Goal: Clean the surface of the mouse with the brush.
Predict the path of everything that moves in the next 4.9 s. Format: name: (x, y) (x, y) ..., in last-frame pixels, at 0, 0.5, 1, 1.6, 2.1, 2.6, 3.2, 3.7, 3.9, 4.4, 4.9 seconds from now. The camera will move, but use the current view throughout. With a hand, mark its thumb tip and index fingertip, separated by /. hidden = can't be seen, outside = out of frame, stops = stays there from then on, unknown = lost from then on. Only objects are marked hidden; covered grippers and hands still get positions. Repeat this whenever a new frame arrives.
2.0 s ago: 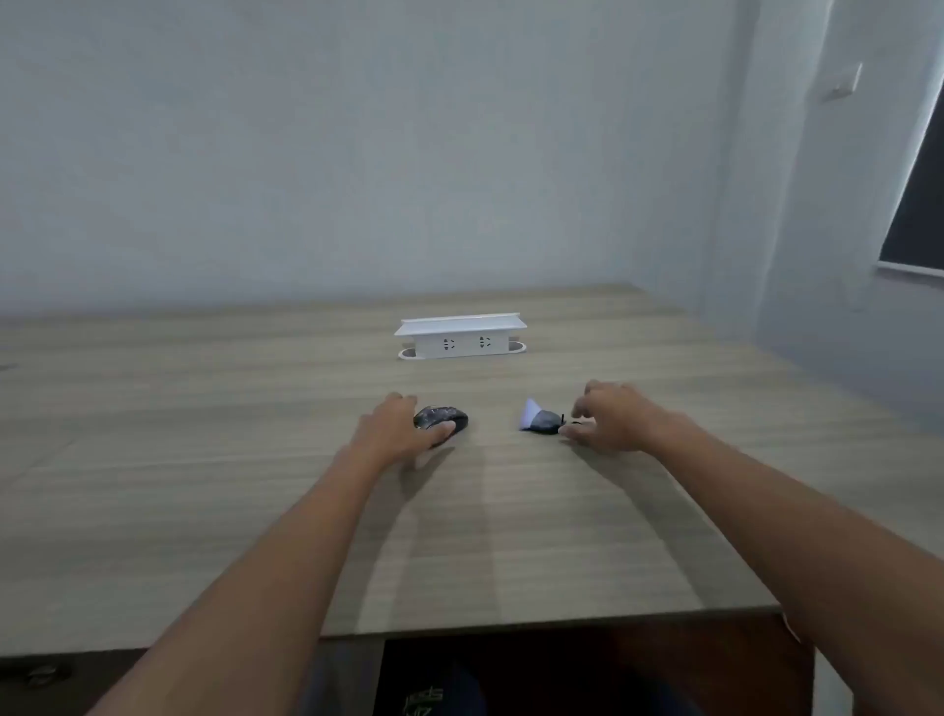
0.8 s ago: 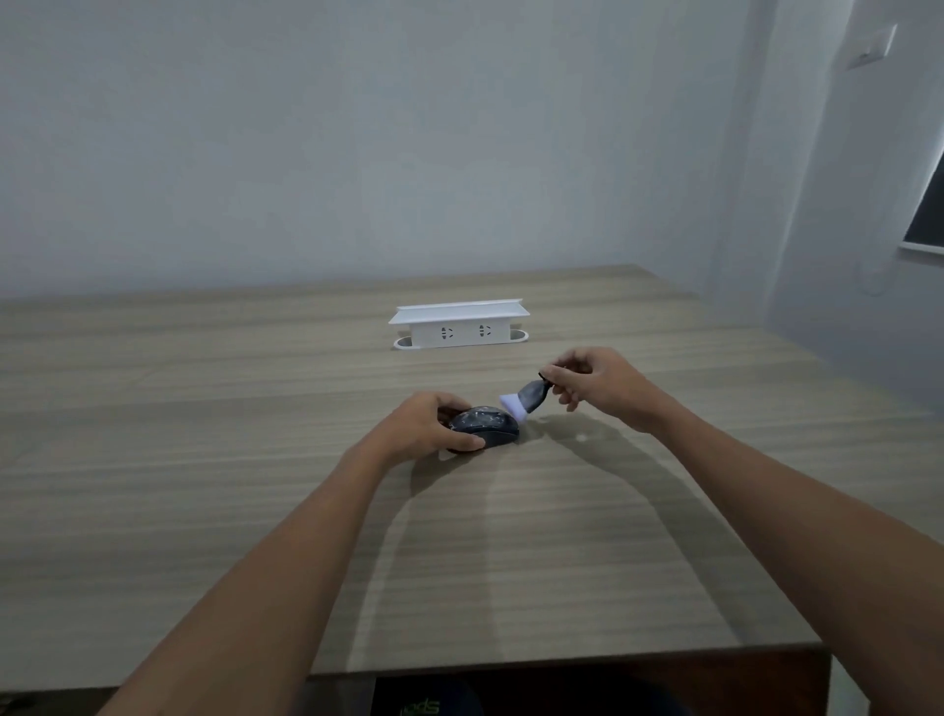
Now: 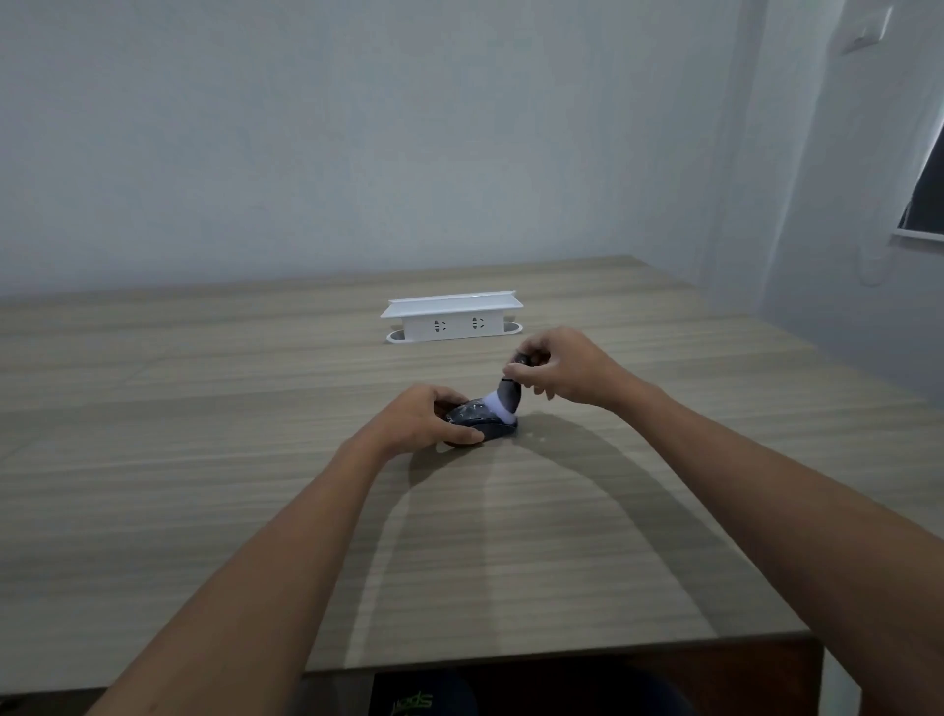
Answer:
dark-handled brush with lavender bristles: (509, 393) (511, 388) (518, 389) (513, 393) (517, 384) (522, 383) (508, 377) (518, 385) (528, 392) (511, 391) (513, 391)

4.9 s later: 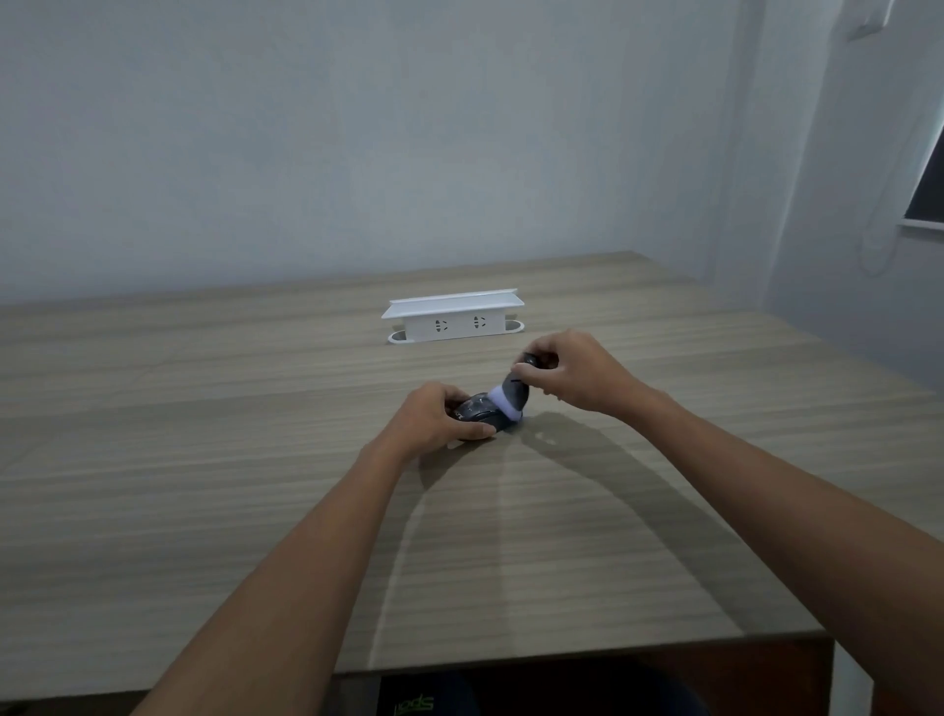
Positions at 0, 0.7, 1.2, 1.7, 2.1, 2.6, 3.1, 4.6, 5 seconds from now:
dark-handled brush with lavender bristles: (515, 390) (517, 387) (500, 389) (502, 382) (531, 390) (517, 386) (498, 372) (504, 373) (524, 378)
right hand: (523, 371)/(524, 382) (519, 371)/(520, 381) (503, 370)/(505, 378) (505, 366)/(506, 375) (526, 370)/(528, 381) (521, 364)/(525, 375) (500, 350)/(507, 360) (499, 349)/(514, 363) (511, 354)/(526, 365)

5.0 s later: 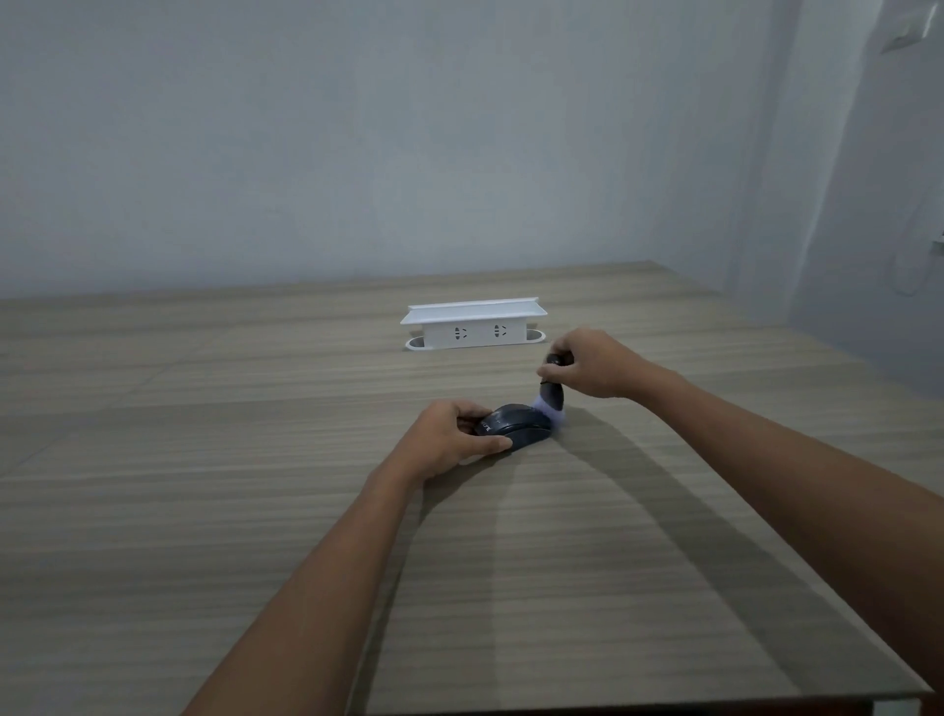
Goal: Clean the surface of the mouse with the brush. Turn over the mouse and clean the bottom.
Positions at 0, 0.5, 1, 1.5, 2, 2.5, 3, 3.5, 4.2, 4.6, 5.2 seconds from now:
left hand: (508, 444)/(501, 422) (509, 443)/(501, 420) (508, 443)/(501, 422) (508, 442)/(504, 423) (504, 393)/(483, 440) (472, 421)/(470, 403) (477, 440)/(521, 407) (503, 452)/(523, 413) (515, 447)/(510, 416) stops
right hand: (540, 368)/(555, 379) (548, 373)/(558, 383) (551, 373)/(559, 387) (567, 376)/(574, 389) (561, 376)/(567, 390) (552, 366)/(560, 378) (571, 370)/(574, 381) (574, 367)/(578, 377) (538, 359)/(545, 370) (533, 363)/(542, 374) (543, 373)/(549, 381)

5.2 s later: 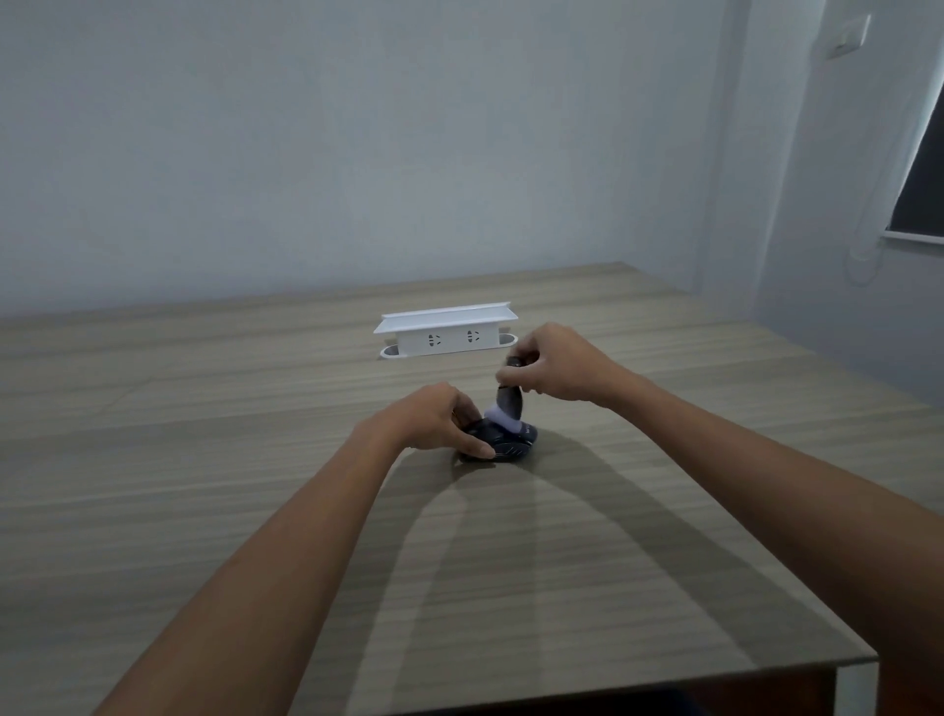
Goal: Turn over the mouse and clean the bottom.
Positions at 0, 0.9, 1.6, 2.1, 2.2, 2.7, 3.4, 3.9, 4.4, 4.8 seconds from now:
dark-handled brush with lavender bristles: (509, 400) (526, 407) (548, 411) (517, 401) (540, 399) (503, 388) (530, 403) (548, 407) (544, 406) (536, 415)
left hand: (492, 450)/(482, 427) (497, 452)/(477, 434) (498, 451)/(479, 433) (498, 451)/(478, 431) (499, 452)/(479, 431) (499, 452)/(476, 436) (498, 453)/(480, 434) (503, 455)/(477, 441) (499, 433)/(487, 435) (495, 426)/(509, 413)
right hand: (508, 378)/(515, 385) (527, 390)/(532, 397) (543, 391)/(546, 399) (513, 375)/(520, 384) (521, 376)/(531, 384) (493, 365)/(505, 374) (529, 381)/(547, 390) (549, 388)/(552, 404) (549, 383)/(549, 391) (544, 404)/(553, 406)

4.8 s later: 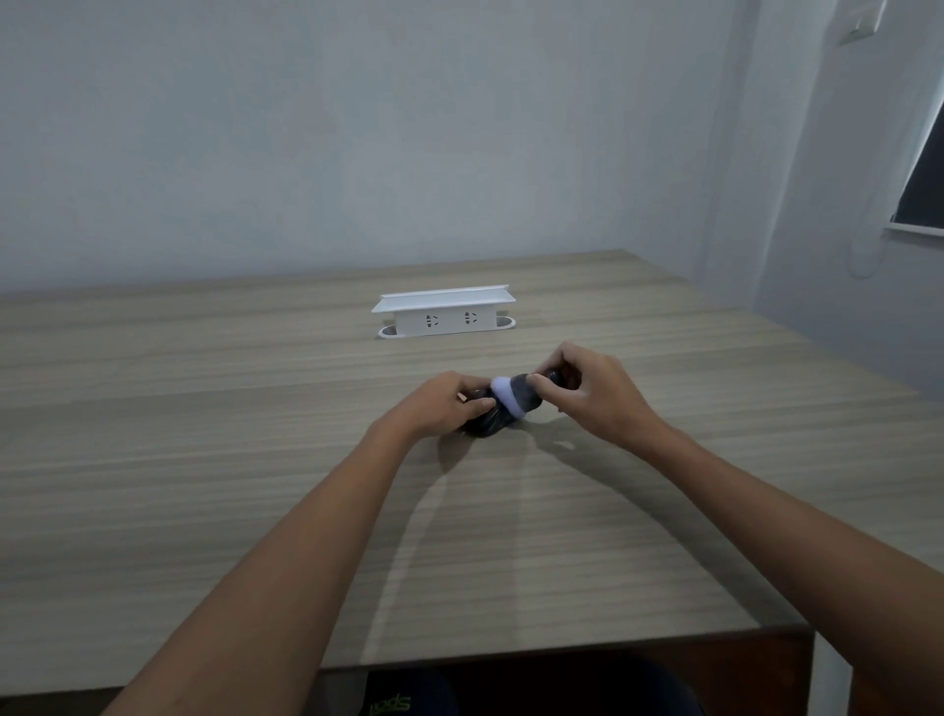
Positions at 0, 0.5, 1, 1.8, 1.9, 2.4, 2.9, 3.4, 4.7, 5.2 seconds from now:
dark-handled brush with lavender bristles: (527, 391) (542, 396) (524, 405) (526, 396) (516, 410) (522, 399) (515, 410) (524, 398) (527, 381) (530, 374)
right hand: (535, 380)/(544, 383) (552, 394)/(569, 397) (536, 410)/(553, 409) (536, 398)/(554, 397) (527, 412)/(543, 410) (533, 407)/(551, 401) (528, 418)/(544, 414) (534, 406)/(551, 404) (538, 379)/(553, 382) (536, 364)/(549, 370)

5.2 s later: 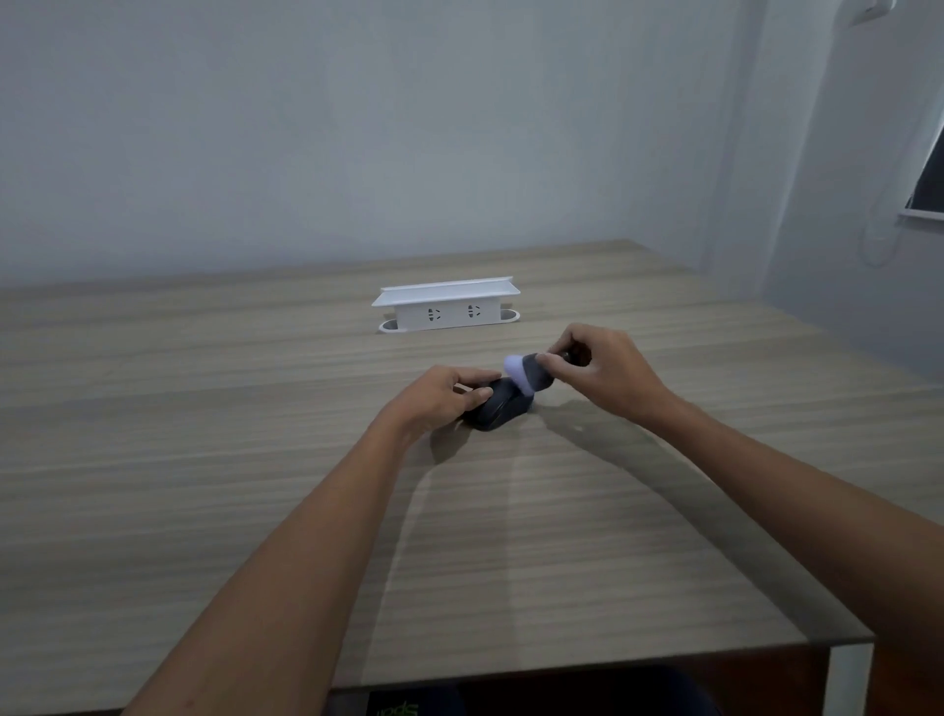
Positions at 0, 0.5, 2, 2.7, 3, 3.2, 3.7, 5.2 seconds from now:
dark-handled brush with lavender bristles: (538, 371) (545, 381) (540, 393) (537, 381) (547, 384) (540, 381) (552, 394) (555, 391)
left hand: (484, 394)/(499, 379) (485, 393)/(498, 378) (483, 391)/(492, 377) (464, 412)/(478, 386) (465, 422)/(490, 375) (476, 428)/(501, 377) (482, 423)/(493, 383) (489, 423)/(490, 385)
right hand: (545, 360)/(558, 366) (540, 375)/(552, 378) (542, 381)/(551, 388) (537, 364)/(549, 374) (546, 361)/(557, 373) (541, 359)/(551, 371) (559, 370)/(565, 382) (549, 374)/(557, 383)

